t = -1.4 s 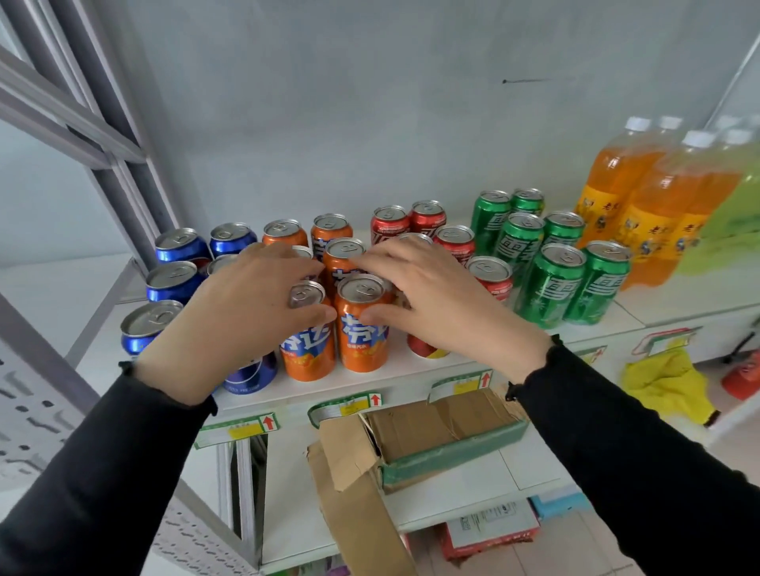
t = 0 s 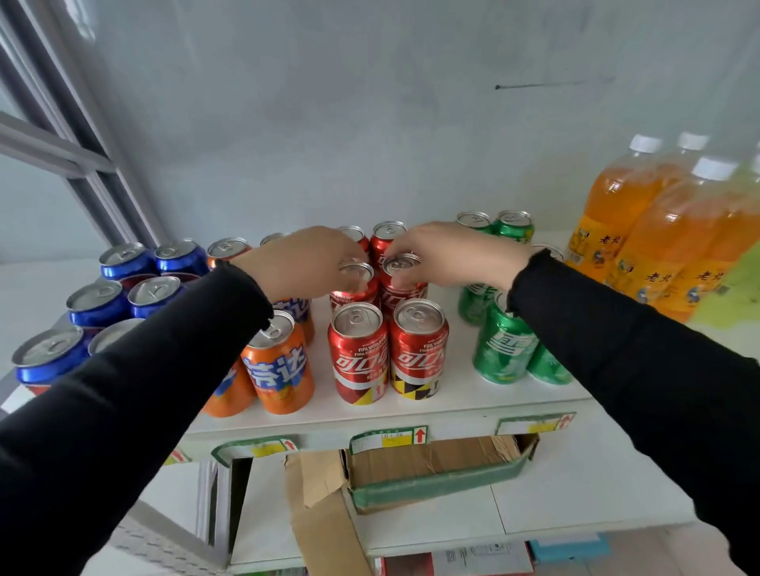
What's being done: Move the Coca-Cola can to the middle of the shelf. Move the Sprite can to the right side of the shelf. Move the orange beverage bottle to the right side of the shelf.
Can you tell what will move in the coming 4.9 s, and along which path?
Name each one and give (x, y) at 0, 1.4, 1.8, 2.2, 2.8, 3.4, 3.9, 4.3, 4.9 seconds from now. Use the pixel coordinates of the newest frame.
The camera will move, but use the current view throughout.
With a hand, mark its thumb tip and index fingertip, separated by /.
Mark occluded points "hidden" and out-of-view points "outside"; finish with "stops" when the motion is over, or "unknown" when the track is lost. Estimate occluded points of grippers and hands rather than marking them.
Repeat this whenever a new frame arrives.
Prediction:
green Sprite can: (505, 342) (505, 342) (505, 342) (505, 342) (527, 344) (592, 339) stops
green Sprite can: (550, 363) (550, 363) (550, 363) (550, 363) (559, 336) (549, 350) stops
orange soda bottle: (665, 249) (665, 249) (665, 249) (665, 249) (665, 249) (665, 249) (664, 257) (657, 258) (646, 268)
orange soda bottle: (724, 255) (724, 255) (724, 255) (724, 255) (724, 255) (724, 255) (679, 253) (672, 252) (695, 252)
left hand: (364, 278)/(367, 264) (499, 245)/(491, 221) (508, 264)/(490, 249) (543, 262)/(529, 235) (548, 324)/(542, 281) (708, 287)/(685, 210) (706, 252)/(673, 193) (712, 248)/(680, 188) outside/(756, 141)
right hand: (389, 280)/(386, 255) (526, 244)/(516, 221) (543, 272)/(521, 236) (573, 251)/(551, 225) (572, 333)/(550, 275) (737, 300)/(756, 277) (658, 318)/(678, 272) (662, 320)/(681, 272) outside

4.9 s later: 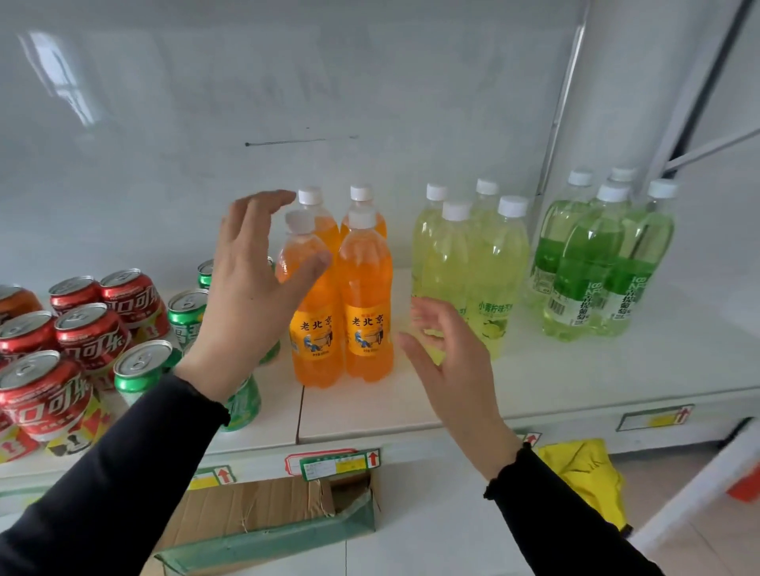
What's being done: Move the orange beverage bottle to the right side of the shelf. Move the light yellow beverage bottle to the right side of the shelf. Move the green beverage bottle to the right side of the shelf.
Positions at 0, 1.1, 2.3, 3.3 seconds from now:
light yellow drink bottle: (499, 279) (496, 284) (504, 263) (504, 263)
left hand: (328, 254)/(294, 198) (471, 262)/(438, 197) (638, 233)/(587, 197) (627, 245)/(589, 208)
right hand: (398, 331)/(412, 301) (474, 340)/(496, 290) (626, 311)/(640, 278) (613, 317)/(619, 287)

